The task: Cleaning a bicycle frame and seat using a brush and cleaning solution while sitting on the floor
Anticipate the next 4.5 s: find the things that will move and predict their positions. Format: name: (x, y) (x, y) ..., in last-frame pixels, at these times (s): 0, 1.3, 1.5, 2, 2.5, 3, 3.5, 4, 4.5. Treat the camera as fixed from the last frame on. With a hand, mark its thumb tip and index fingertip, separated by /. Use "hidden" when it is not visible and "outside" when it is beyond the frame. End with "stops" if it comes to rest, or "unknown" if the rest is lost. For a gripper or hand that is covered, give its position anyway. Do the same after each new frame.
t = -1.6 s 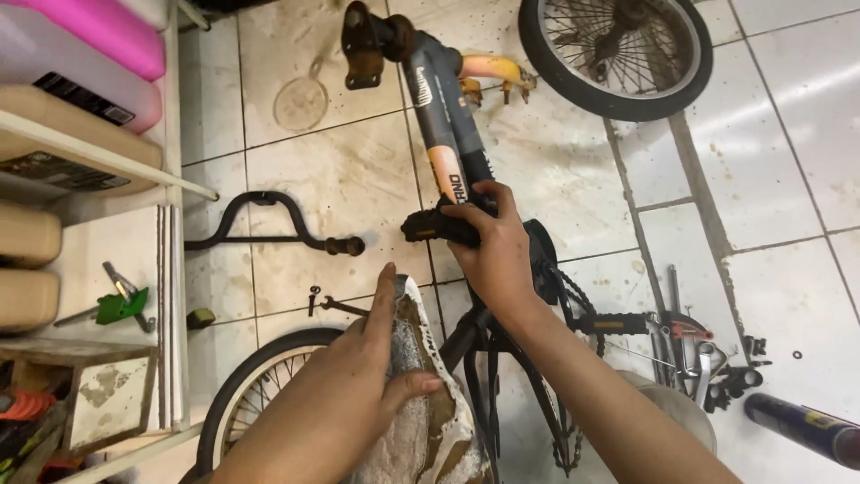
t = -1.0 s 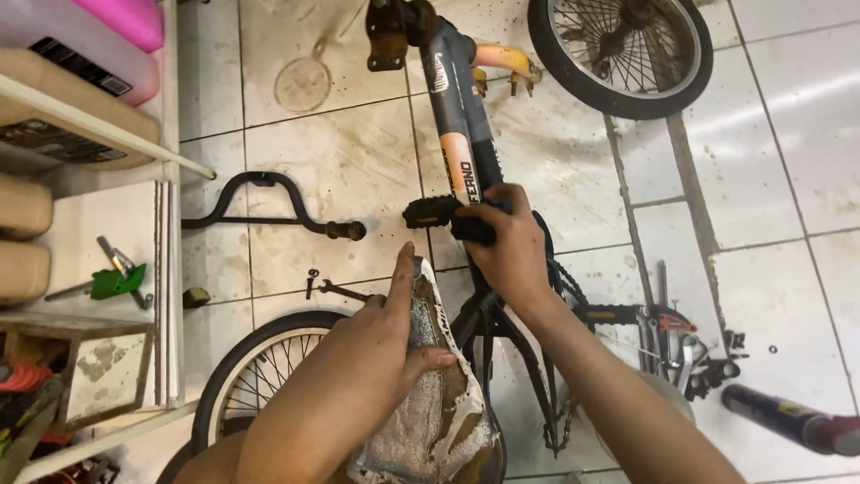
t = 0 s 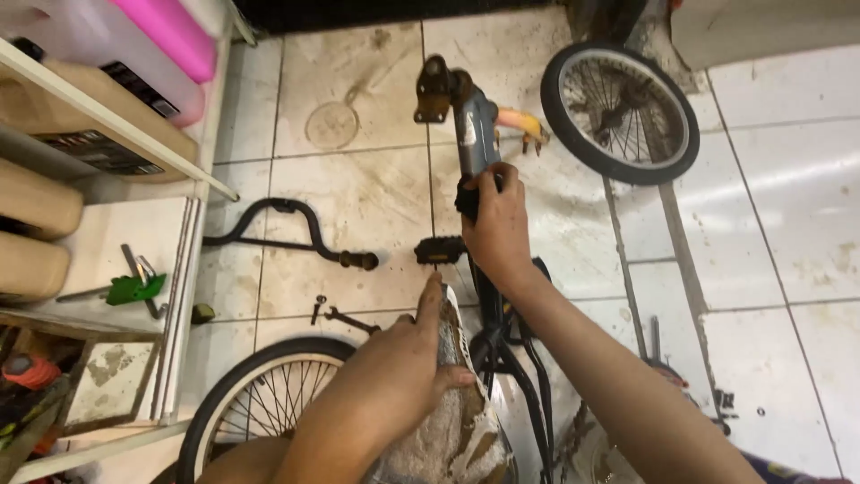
black bicycle frame with worn seat: (485, 289) (462, 301) (460, 303) (464, 307) (475, 302) (485, 296) (499, 279) (516, 284) (526, 292)
black cloth: (469, 198) (452, 66) (431, 47) (434, 126) (457, 183) (474, 127) (506, 162) (520, 270) (531, 275)
left hand: (474, 379)/(439, 272) (464, 339)/(428, 286) (464, 339)/(425, 286) (466, 342)/(423, 285) (471, 338)/(430, 287) (479, 334)/(431, 284) (487, 326)/(433, 276) (503, 328)/(442, 276) (504, 337)/(444, 281)
right hand: (476, 214)/(472, 187) (470, 45)/(474, 32) (434, 49)/(434, 17) (429, 150)/(425, 107) (445, 197)/(452, 162) (475, 140)/(486, 109) (497, 172)/(501, 152) (525, 285)/(516, 262) (533, 279)/(530, 261)

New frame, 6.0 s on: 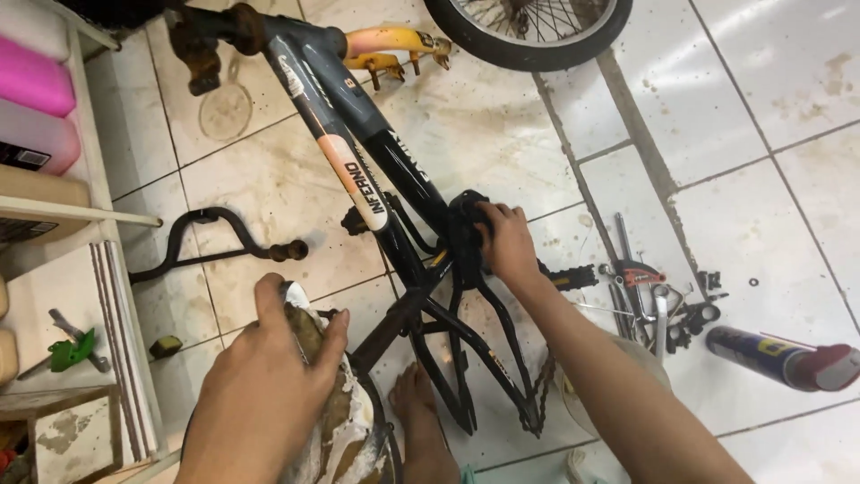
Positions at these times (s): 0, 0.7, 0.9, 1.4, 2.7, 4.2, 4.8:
black bicycle frame with worn seat: (395, 246) (398, 242) (399, 245) (398, 260) (402, 278) (444, 281) (444, 281)
black cloth: (469, 226) (492, 247) (499, 264) (538, 322) (604, 368) (674, 418) (676, 437)
left hand: (362, 303)/(293, 266) (347, 307)/(275, 272) (346, 313)/(273, 277) (351, 348)/(270, 289) (354, 354)/(271, 313) (663, 426)/(680, 393) (638, 437)/(666, 399)
right hand: (487, 220)/(483, 200) (499, 256)/(494, 236) (502, 279)/(499, 263) (535, 336)/(533, 311) (611, 351)/(606, 349) (686, 404)/(669, 392) (700, 433)/(693, 419)

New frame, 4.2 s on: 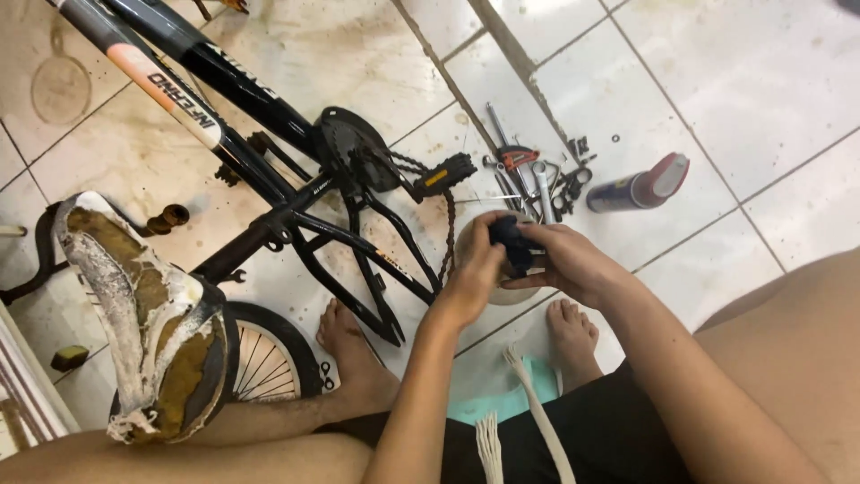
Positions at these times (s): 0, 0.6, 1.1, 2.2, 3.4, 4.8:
black cloth: (511, 243) (515, 259) (507, 264) (516, 251) (515, 230) (507, 253)
left hand: (497, 249)/(506, 217) (497, 277)/(508, 233) (489, 256)/(500, 250) (511, 275)/(515, 224) (526, 295)/(495, 211) (525, 277)/(505, 229)
right hand: (512, 224)/(516, 230) (505, 232)/(526, 239) (483, 289)/(501, 281) (513, 276)/(521, 249) (477, 230)/(492, 242) (505, 216)/(502, 226)

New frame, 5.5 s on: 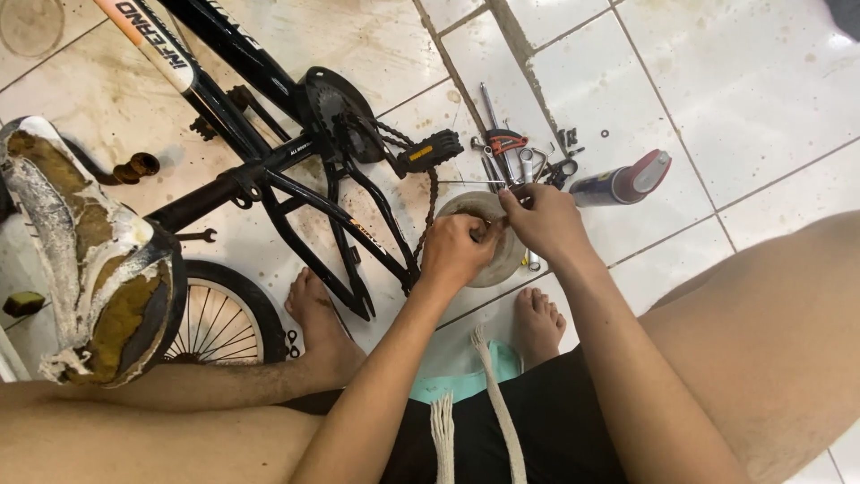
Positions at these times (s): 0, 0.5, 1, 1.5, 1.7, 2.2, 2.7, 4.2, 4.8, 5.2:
black cloth: (477, 235) hidden hidden hidden hidden (471, 308) hidden (459, 301) stops
left hand: (499, 220)/(476, 253) (489, 197)/(479, 246) (490, 202)/(479, 243) (487, 201)/(476, 246) (487, 204)/(480, 247) (470, 334)/(470, 314) (466, 308)/(472, 305) (104, 280)/(137, 232) (119, 140)/(79, 109) (112, 135)/(77, 136)
right hand: (501, 195)/(513, 202) (503, 189)/(509, 206) (501, 197)/(509, 210) (509, 200)/(512, 207) (506, 223)/(508, 215) (476, 253)/(469, 251) (439, 235)/(458, 232) (437, 237)/(449, 250) (453, 241)/(469, 248) (462, 243)/(465, 242)

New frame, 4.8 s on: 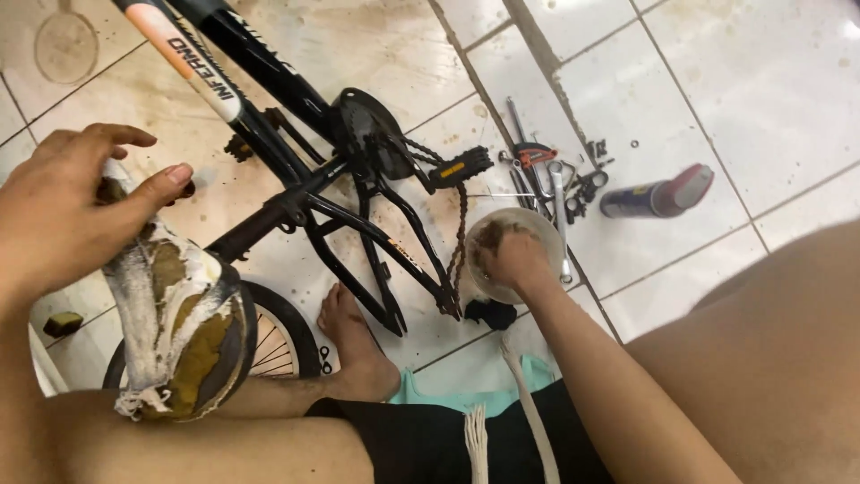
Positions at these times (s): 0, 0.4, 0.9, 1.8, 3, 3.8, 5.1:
left hand: (187, 173)/(144, 142) (180, 169)/(142, 169) (159, 173)/(130, 162) (150, 171)/(109, 167) (174, 166)/(122, 168) (169, 168)/(118, 164) (162, 169)/(124, 169)
right hand: (488, 254)/(503, 260) (497, 256)/(499, 254) (500, 255)/(492, 265) (479, 244)/(475, 252) (477, 235)/(471, 256) (490, 266)/(495, 264) (456, 294)/(450, 300)

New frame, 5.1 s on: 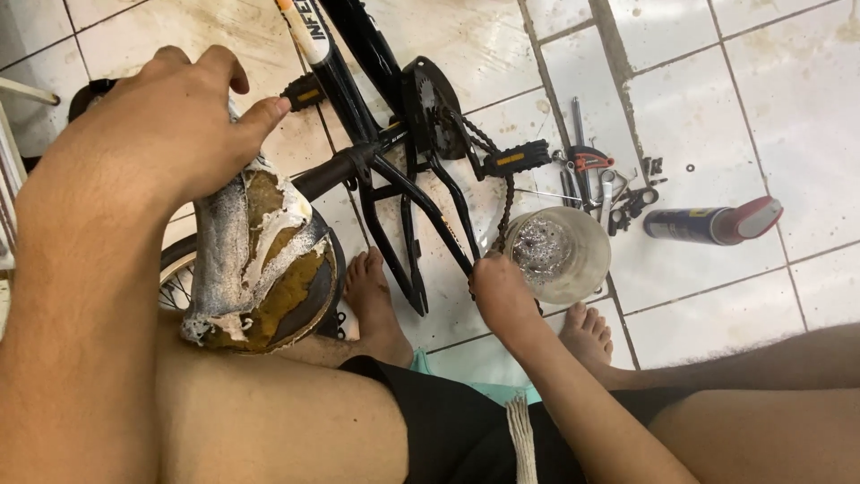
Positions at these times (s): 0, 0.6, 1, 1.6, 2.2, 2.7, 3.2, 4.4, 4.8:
black bicycle frame with worn seat: (341, 94) (317, 80) (302, 69) (271, 70) (285, 62) (305, 63) stops
small yellowish scrubbing sponge: hidden (427, 202) (387, 173) (367, 165) (444, 217) (438, 170) hidden (423, 152) (404, 177)
left hand: (280, 96)/(231, 89) (270, 108)/(219, 58) (251, 129)/(190, 69) (213, 166)/(145, 47) (223, 152)/(168, 44) (244, 148)/(179, 44) (249, 143)/(183, 41) (240, 146)/(179, 44) (243, 150)/(191, 48)
right hand: (494, 285)/(487, 290) (420, 206)/(422, 199) (380, 191)/(382, 172) (362, 171)/(366, 156) (446, 224)/(442, 215) (442, 178)/(442, 172) (477, 238)/(478, 241) (414, 162)/(428, 157) (396, 188)/(403, 176)

